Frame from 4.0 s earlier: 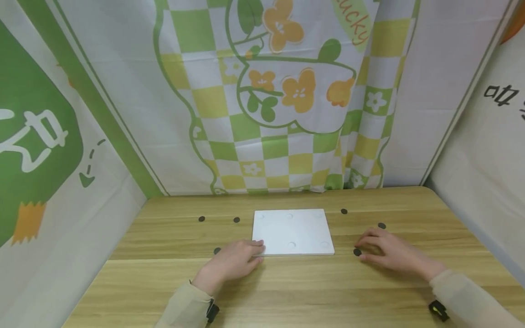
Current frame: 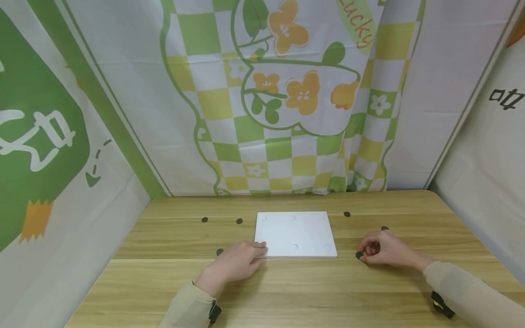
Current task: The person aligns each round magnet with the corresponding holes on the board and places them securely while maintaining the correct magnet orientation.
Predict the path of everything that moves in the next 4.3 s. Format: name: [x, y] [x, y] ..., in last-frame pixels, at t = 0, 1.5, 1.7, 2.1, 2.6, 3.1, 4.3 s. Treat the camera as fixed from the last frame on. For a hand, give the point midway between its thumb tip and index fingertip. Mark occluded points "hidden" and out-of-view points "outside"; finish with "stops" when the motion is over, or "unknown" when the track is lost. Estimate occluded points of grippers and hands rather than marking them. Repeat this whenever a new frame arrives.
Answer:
round black magnet: [359, 255] [349, 249] [345, 248] [340, 247] [332, 245] [330, 245] [327, 246]
right hand: [350, 253] [340, 248] [337, 247] [332, 245] [325, 245] [322, 244] [320, 245]

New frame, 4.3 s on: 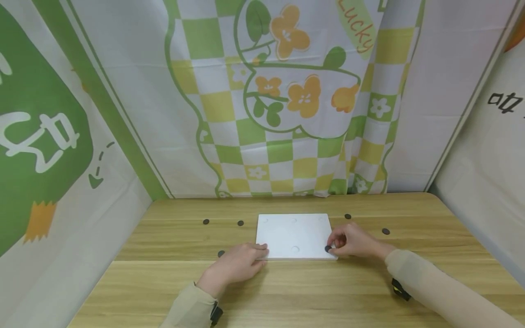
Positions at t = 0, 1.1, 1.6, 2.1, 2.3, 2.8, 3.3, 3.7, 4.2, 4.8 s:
right hand: [321, 247] [321, 247] [323, 245] [329, 243] [331, 241] [336, 238] [343, 237] [346, 236] [351, 234] [356, 232]

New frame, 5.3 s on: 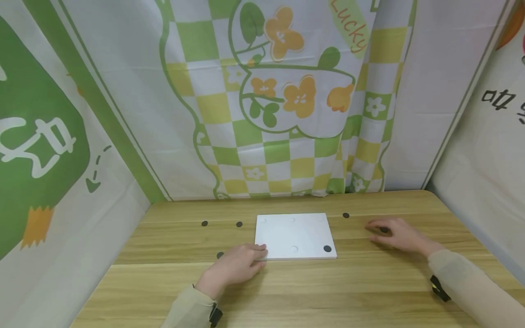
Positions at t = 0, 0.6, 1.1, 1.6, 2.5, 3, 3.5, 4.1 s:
right hand: [358, 230] [363, 227] [367, 226] [369, 227] [374, 227] stops

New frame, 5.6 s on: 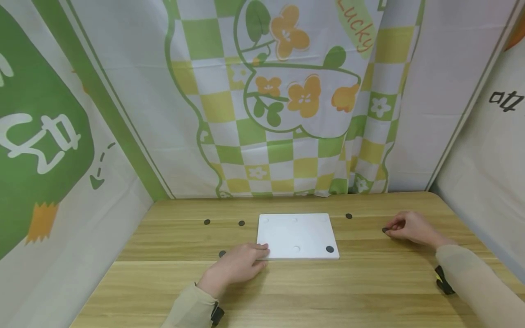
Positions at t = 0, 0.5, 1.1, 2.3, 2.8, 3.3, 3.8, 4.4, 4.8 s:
round black magnet: hidden [385, 229] [385, 229] [378, 226] [370, 223] [363, 222] [357, 220] [348, 219] [343, 219]

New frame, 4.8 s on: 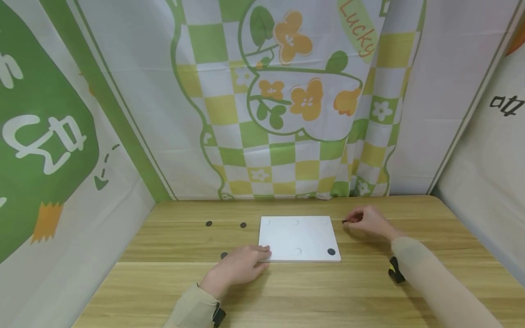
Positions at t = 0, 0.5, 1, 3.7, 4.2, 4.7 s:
round black magnet: [345, 221] [338, 220] [334, 219] [324, 220] stops
right hand: [337, 222] [330, 220] [325, 219] [316, 221] stops

